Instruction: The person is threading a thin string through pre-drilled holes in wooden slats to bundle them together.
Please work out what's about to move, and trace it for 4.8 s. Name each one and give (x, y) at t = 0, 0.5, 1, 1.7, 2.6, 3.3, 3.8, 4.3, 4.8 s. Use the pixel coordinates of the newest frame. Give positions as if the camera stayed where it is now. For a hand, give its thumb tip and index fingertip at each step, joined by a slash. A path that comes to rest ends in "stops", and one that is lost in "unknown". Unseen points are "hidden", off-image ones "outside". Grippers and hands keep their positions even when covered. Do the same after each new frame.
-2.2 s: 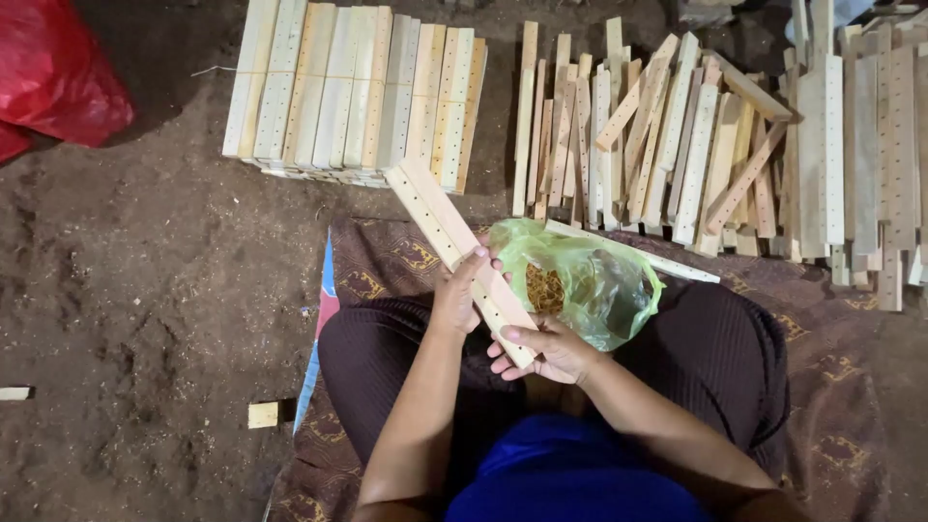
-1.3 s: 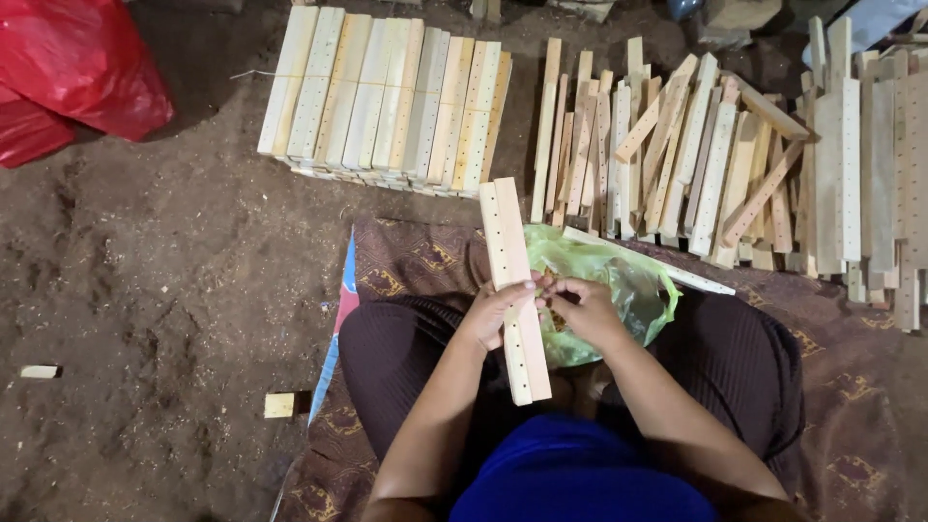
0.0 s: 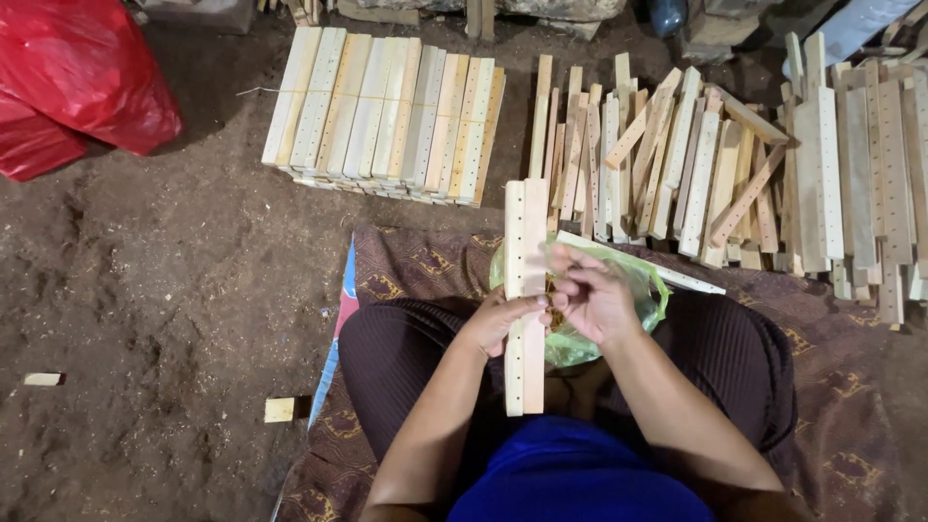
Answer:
bundle of cream and pink drilled slats: (525, 296) (540, 324) (550, 312) (560, 274) (573, 289) (583, 272) (576, 270) (568, 264) (552, 226)
left hand: (542, 301)/(542, 289) (548, 357)/(538, 361) (564, 340)/(563, 334) (573, 305)/(563, 303) (566, 330)/(563, 319) (555, 340)/(551, 342) (555, 330)/(550, 335) (553, 328)/(548, 329) (522, 322)/(514, 319)
right hand: (573, 269)/(561, 246) (575, 277)/(570, 236) (598, 269)/(598, 239) (597, 202)/(625, 173) (648, 174)/(630, 171) (600, 214)/(565, 231) (570, 240)/(554, 252) (570, 240)/(587, 257) (552, 222)/(562, 219)

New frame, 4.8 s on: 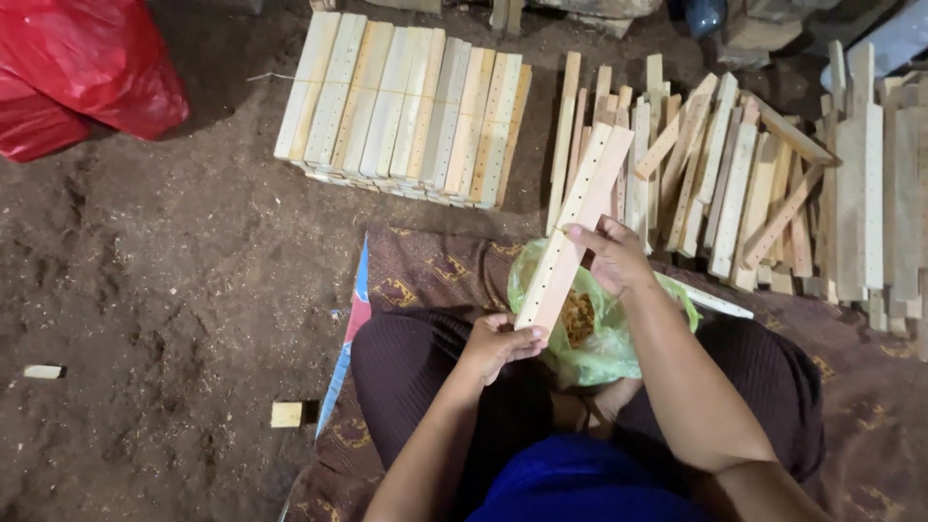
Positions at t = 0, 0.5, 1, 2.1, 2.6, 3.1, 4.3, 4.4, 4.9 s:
bundle of cream and pink drilled slats: (573, 232) (486, 123) (451, 111) (430, 98) stops
bundle of white and reddish drilled slats: hidden hidden hidden hidden hidden hidden (642, 213) (638, 218) (619, 234)
pale wooden slat: (670, 286) (670, 286) (670, 286) (670, 286) (640, 250) (699, 188) stops
left hand: (540, 332)/(529, 327) (467, 213)/(462, 215) (426, 173)/(417, 181) (496, 216)/(493, 212) (624, 307)/(624, 282) (598, 308)/(583, 300) (654, 262)/(655, 267) (649, 267)/(648, 267) (631, 270)/(623, 270)
right hand: (575, 230)/(585, 226) (486, 105)/(504, 95) (438, 103)/(458, 85) (722, 280)/(721, 272) (695, 270)/(698, 264) (758, 230)/(772, 239) (846, 249)/(890, 238) (847, 247)/(884, 233) (772, 235)/(776, 250)

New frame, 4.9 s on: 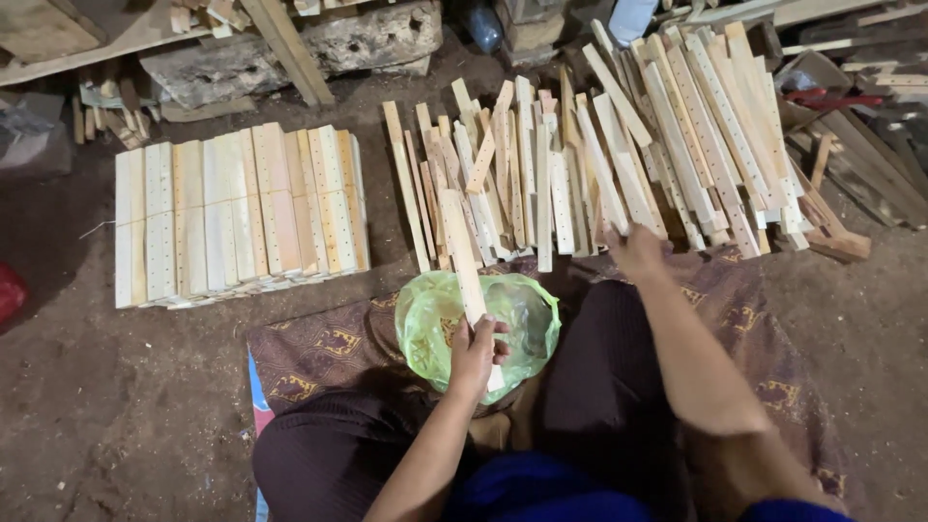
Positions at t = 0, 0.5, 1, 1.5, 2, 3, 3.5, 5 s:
bundle of white and reddish drilled slats: (470, 286) (461, 289) (423, 315) (397, 317) (392, 326) (426, 315) (442, 314) (435, 308)
pale wooden slat: (544, 199) (544, 199) (544, 199) (544, 199) (544, 199) (544, 199) (544, 211) (449, 300)
left hand: (490, 317)/(488, 316) (462, 307)/(477, 303) (459, 320)/(454, 321) (417, 305)/(407, 304) (409, 306)/(401, 304) (448, 324)/(451, 329) (441, 314)/(462, 327) (454, 316)/(450, 320)
right hand: (610, 229)/(622, 239) (525, 337)/(527, 302) (463, 407)/(454, 370) (468, 408)/(462, 373) (458, 433)/(449, 396) (461, 384)/(457, 392) (542, 269)/(559, 268) (594, 240)/(615, 234)

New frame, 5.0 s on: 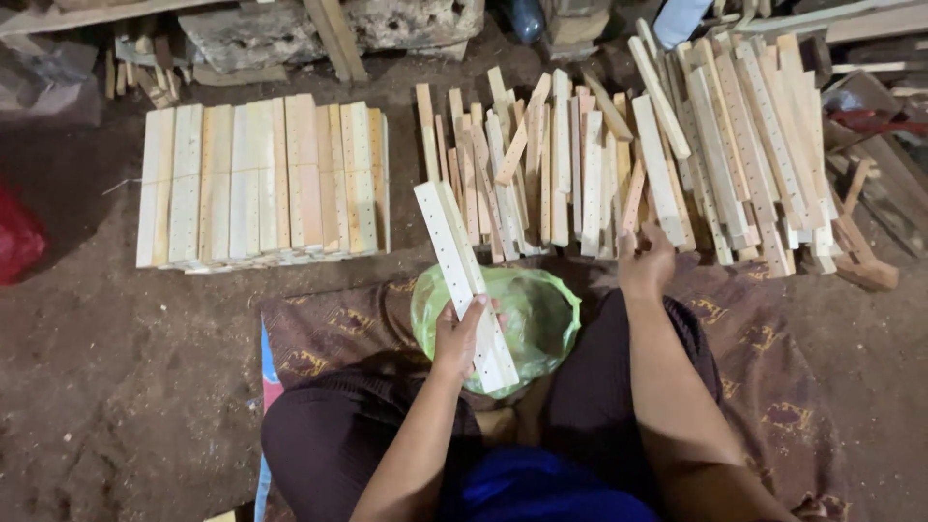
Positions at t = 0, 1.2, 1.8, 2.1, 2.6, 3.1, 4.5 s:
bundle of white and reddish drilled slats: (465, 287) (444, 293) (455, 305) (444, 311) (429, 310) (386, 336) (455, 349)
reddish drilled wooden slat: (634, 196) (450, 294) (460, 308) (450, 314) (432, 307) (387, 331) (460, 356)
left hand: (484, 296)/(479, 300) (455, 307)/(453, 314) (486, 324)/(476, 323) (461, 301)/(453, 298) (450, 302)/(440, 301) (393, 318)/(386, 318) (475, 343)/(465, 335)
right hand: (627, 233)/(648, 229) (499, 386)/(499, 350) (484, 400)/(491, 392) (481, 407)/(488, 399) (539, 312)/(493, 332) (490, 318)/(484, 336) (503, 308)/(512, 336)

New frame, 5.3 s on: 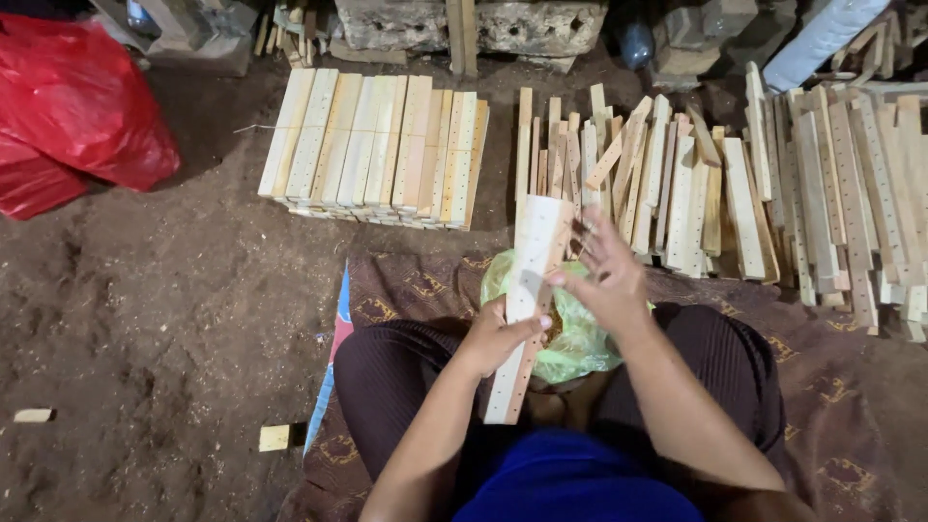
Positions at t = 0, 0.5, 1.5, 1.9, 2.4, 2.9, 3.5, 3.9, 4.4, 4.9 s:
bundle of white and reddish drilled slats: (528, 307) (529, 329) (534, 277) (534, 297) (544, 311) (551, 293) (552, 289) (546, 289) (546, 292) (517, 279)
left hand: (545, 327)/(535, 317) (533, 360)/(514, 352) (559, 304)/(539, 284) (549, 317)/(534, 289) (556, 328)/(548, 321) (555, 350)/(536, 355) (557, 342)/(539, 352) (561, 338)/(545, 348) (565, 342)/(551, 355) (539, 318)/(531, 332)
right hand: (547, 280)/(595, 205) (585, 305)/(559, 273) (581, 250)/(591, 202) (554, 212)/(561, 204) (564, 221)/(555, 220) (567, 243)/(543, 259) (565, 242)/(536, 256) (555, 262)/(532, 278) (539, 275)/(534, 277) (529, 277)/(535, 272)

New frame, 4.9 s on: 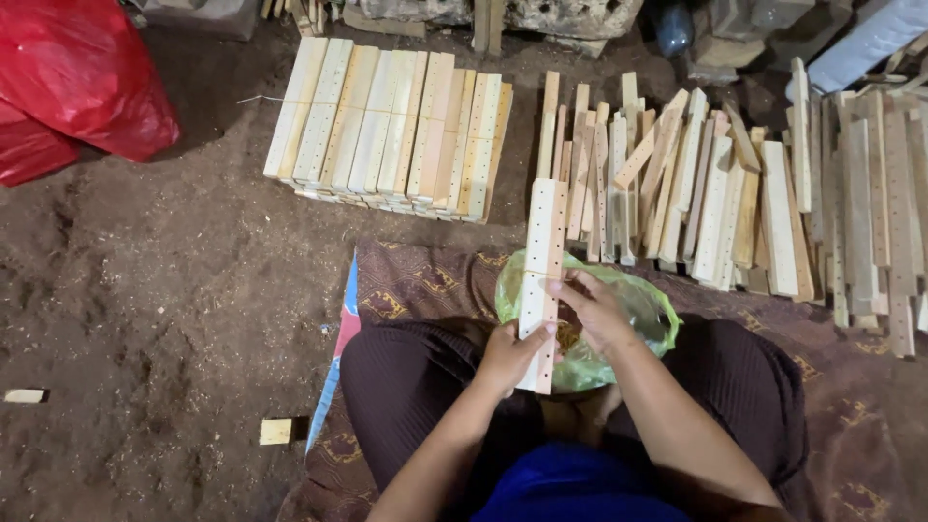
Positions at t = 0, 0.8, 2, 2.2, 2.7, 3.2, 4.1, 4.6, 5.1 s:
bundle of white and reddish drilled slats: (541, 284) (457, 116) stops
bunch of white drilled slats: hidden hidden (695, 95) (695, 95) (777, 124) (672, 191) (644, 225) (626, 235) (612, 215)
left hand: (563, 327)/(551, 339) (450, 193)/(441, 201) (457, 217)/(436, 211) (467, 224)/(450, 215) (647, 251)/(629, 237) (600, 258)/(598, 260) (580, 268)/(590, 275) (586, 284)/(586, 279) (570, 278)/(572, 283)
right hand: (553, 283)/(558, 276) (467, 127)/(479, 122) (634, 243)/(633, 234) (705, 264)/(721, 260) (681, 255)/(695, 252) (700, 266)/(725, 262) (591, 348)/(613, 324) (610, 343)/(601, 322) (589, 344)/(579, 340)

